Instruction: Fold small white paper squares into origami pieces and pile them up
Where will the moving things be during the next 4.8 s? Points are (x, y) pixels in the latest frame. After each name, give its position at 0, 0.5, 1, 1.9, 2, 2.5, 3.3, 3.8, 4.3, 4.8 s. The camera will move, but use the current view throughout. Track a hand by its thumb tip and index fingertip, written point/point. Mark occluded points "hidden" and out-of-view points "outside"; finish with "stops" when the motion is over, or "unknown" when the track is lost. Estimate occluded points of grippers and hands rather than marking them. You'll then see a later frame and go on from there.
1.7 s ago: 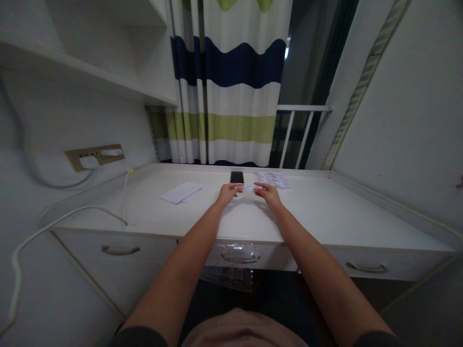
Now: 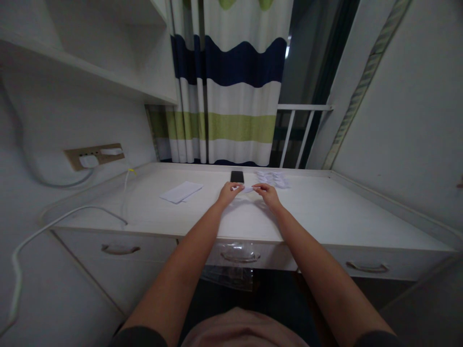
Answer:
white folded origami paper: (248, 189) (248, 193) (247, 195) (248, 198) (248, 198) (248, 193) (247, 195) (248, 198) (248, 197) (248, 192)
left hand: (243, 187)/(243, 188) (248, 190)/(247, 192) (249, 190)/(248, 192) (250, 193)/(249, 195) (250, 193)/(249, 196) (246, 185)/(244, 190) (247, 188)/(244, 191) (249, 193)/(247, 194) (248, 191)/(246, 194) (245, 186)/(243, 188)

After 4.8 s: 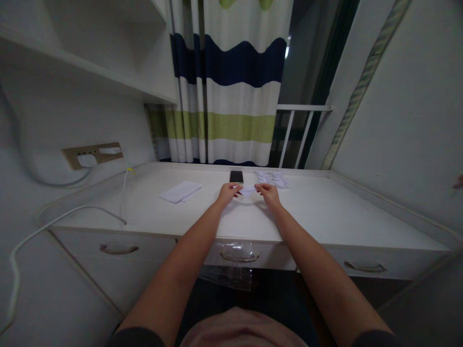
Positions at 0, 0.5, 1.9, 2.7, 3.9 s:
left hand: (245, 186)/(242, 188) (244, 185)/(241, 187) (245, 193)/(244, 190) (251, 194)/(246, 191) (251, 194)/(245, 191)
right hand: (255, 184)/(255, 189) (256, 183)/(255, 190) (247, 192)/(249, 191) stops

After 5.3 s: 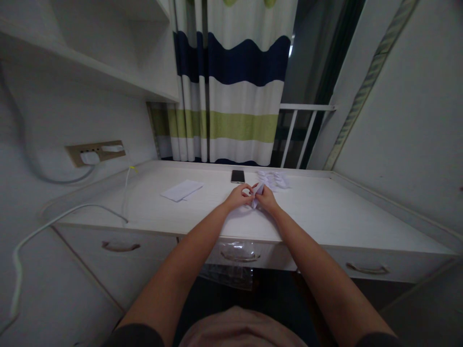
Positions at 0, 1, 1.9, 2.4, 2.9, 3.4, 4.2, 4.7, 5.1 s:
left hand: (256, 198)/(252, 194) (253, 199)/(257, 189) (247, 194)/(252, 190) (246, 192)/(252, 188) (244, 191)/(252, 187) (243, 189)/(249, 185) (244, 190)/(251, 187) (250, 191)/(250, 185) (250, 191)/(249, 187)

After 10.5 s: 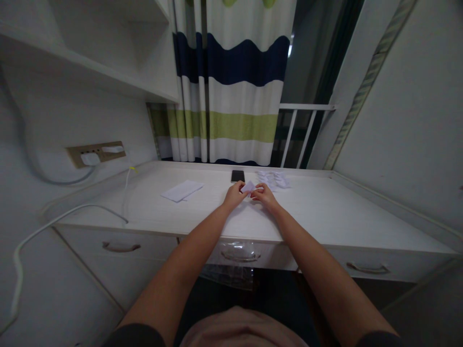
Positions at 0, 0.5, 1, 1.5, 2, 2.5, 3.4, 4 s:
white folded origami paper: (249, 187) (249, 188) (249, 189) (250, 191) (250, 192) (249, 195) (247, 197) (245, 198)
right hand: (249, 192)/(257, 188) (248, 194)/(251, 198) (249, 193)/(250, 198) (253, 186)/(256, 188) (253, 190)/(255, 189) (253, 192)/(253, 190) (250, 192)/(252, 193) (247, 193)/(248, 191)

